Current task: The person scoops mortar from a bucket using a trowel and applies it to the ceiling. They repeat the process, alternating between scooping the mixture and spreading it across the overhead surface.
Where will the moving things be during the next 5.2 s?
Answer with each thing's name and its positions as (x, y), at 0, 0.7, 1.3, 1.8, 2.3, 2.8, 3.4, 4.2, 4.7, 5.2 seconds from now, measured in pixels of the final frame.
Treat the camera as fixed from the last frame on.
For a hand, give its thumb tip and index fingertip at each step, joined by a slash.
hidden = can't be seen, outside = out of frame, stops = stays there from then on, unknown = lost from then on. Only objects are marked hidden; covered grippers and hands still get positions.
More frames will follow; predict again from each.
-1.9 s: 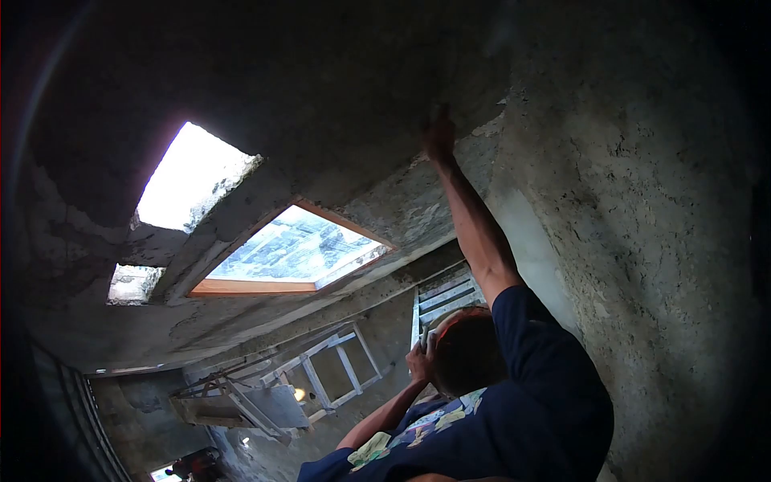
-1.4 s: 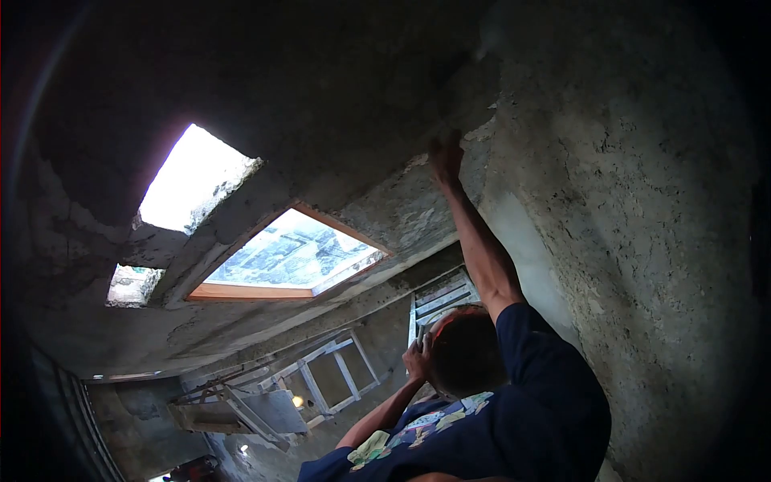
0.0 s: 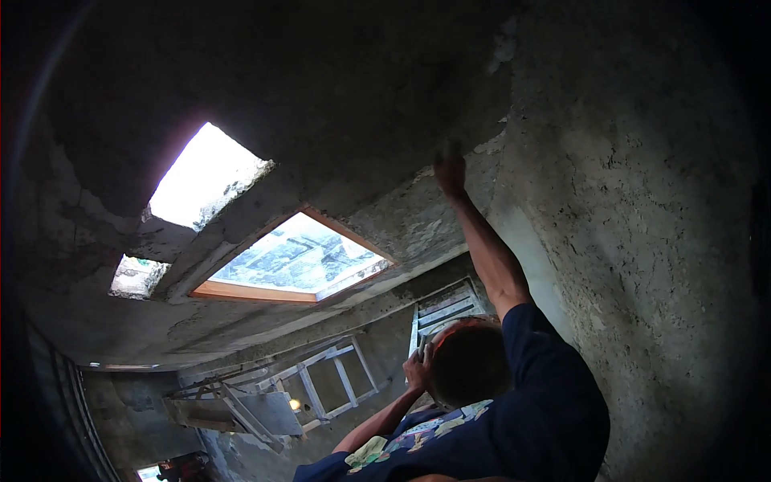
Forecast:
orange mortar bucket: (469, 360) (478, 369) (479, 370) (480, 371) (480, 371) (480, 369) (489, 375) (498, 380) (492, 370) (482, 368)
pointed steel trowel: (449, 136) (489, 253) (500, 384) (517, 400) (516, 393) (518, 399) (520, 391) (509, 396) (507, 400) (501, 397)
left hand: (429, 346)/(424, 356) (430, 348)/(425, 354) (430, 350)/(424, 355) (430, 350)/(425, 353) (430, 350)/(426, 353) (431, 349)/(426, 353) (447, 350)/(436, 361) (463, 354)/(450, 365) (447, 349)/(440, 357) (434, 349)/(426, 354)
right hand: (435, 152)/(450, 137) (489, 293)/(509, 266) (515, 402)/(519, 411) (525, 409)/(526, 419) (528, 419)/(528, 420) (527, 421)/(529, 420) (523, 421)/(535, 412) (515, 408)/(518, 393) (525, 414)/(534, 407) (515, 411)/(518, 406)

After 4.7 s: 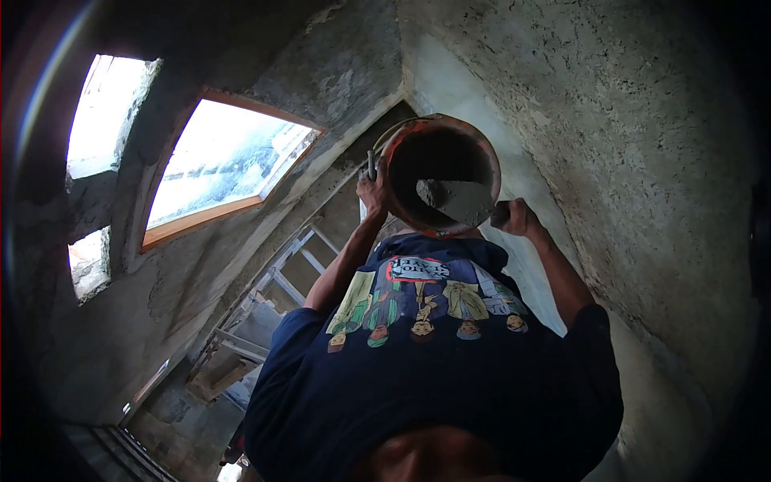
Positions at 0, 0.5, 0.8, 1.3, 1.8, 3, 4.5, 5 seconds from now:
orange mortar bucket: (440, 172) (430, 176) (429, 181) (416, 182) (401, 182) (405, 173) (401, 172) (412, 170)
pointed steel trowel: (471, 206) (461, 197) (425, 118) outside outside outside outside outside
left hand: (383, 160)/(381, 176) (371, 167)/(367, 181) stops
right hand: (495, 217)/(502, 208) (481, 210)/(483, 203) (438, 158)/(441, 142) outside (275, 5)/outside outside (292, 0)/outside outside

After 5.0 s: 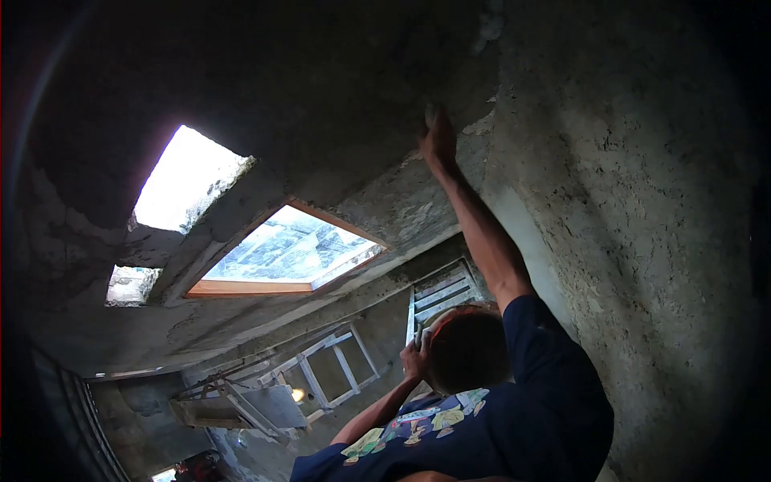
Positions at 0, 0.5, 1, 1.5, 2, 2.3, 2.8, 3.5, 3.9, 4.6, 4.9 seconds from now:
orange mortar bucket: (465, 348) (463, 348) (463, 349) (478, 356) (480, 356) (480, 358) (482, 360) (475, 358) (462, 358) (452, 354) (453, 349)
pointed steel trowel: (430, 105) (450, 128) (427, 146) (480, 292) (496, 372) (482, 380) (484, 382) (481, 268) (444, 127) (404, 138) (425, 112)
right hand: (420, 123)/(433, 104) (440, 145)/(457, 130) (418, 172)/(433, 153) (503, 327)/(493, 320) (517, 387)/(525, 371) (501, 388)/(505, 375) (507, 399)/(511, 381) (484, 315)/(488, 302) (433, 154)/(443, 151) (388, 151)/(405, 134) (408, 127)/(428, 109)

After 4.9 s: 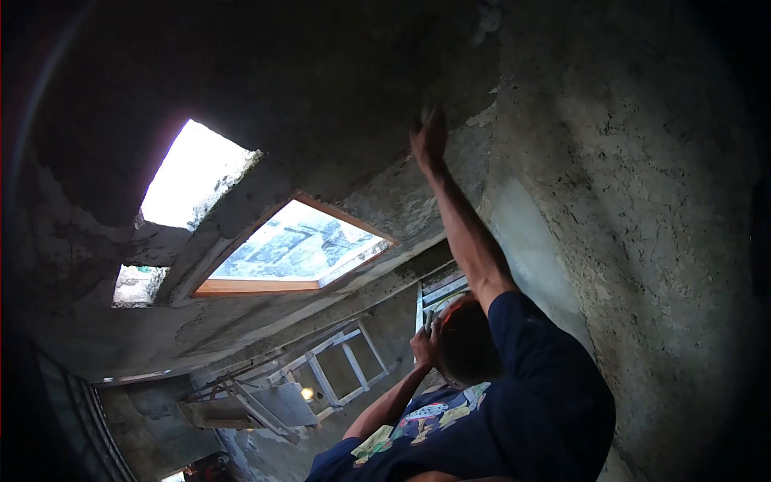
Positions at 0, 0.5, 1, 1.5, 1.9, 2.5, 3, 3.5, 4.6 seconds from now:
orange mortar bucket: (464, 339) (467, 336) (466, 337) (463, 336) (468, 334) (463, 337) (466, 340) (478, 342) (504, 351)
pointed steel trowel: (429, 102) (446, 126) (432, 131) (433, 121) (432, 95) (418, 105) (430, 127) (449, 174) (525, 359)
left hand: (437, 321)/(432, 331) (435, 316)/(430, 326) (436, 318)/(431, 329) (435, 319)/(431, 329) (436, 318)/(431, 329) (437, 320)/(431, 330) (438, 323)/(432, 332) (438, 324)/(432, 334) (467, 324)/(452, 334)
right hand: (413, 118)/(432, 99) (431, 131)/(446, 115) (419, 146)/(439, 126) (422, 130)/(438, 114) (417, 112)/(432, 92) (407, 122)/(425, 104) (418, 133)/(438, 117) (443, 213)/(456, 194) (540, 374)/(550, 360)

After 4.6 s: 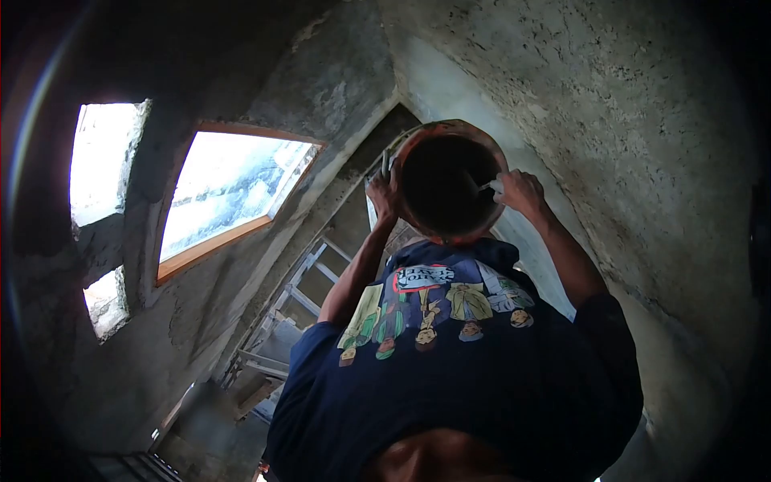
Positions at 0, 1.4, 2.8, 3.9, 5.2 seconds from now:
orange mortar bucket: (449, 182) (436, 181) (411, 185) (408, 186) (406, 189)
pointed steel trowel: (477, 186) (444, 178) (286, 25) outside (276, 27)
left hand: (397, 164)/(389, 183) (376, 176)/(374, 188) stops
right hand: (500, 198)/(505, 181) (468, 200)/(470, 187) (279, 47)/(293, 24) (288, 15)/outside (272, 42)/(283, 20)

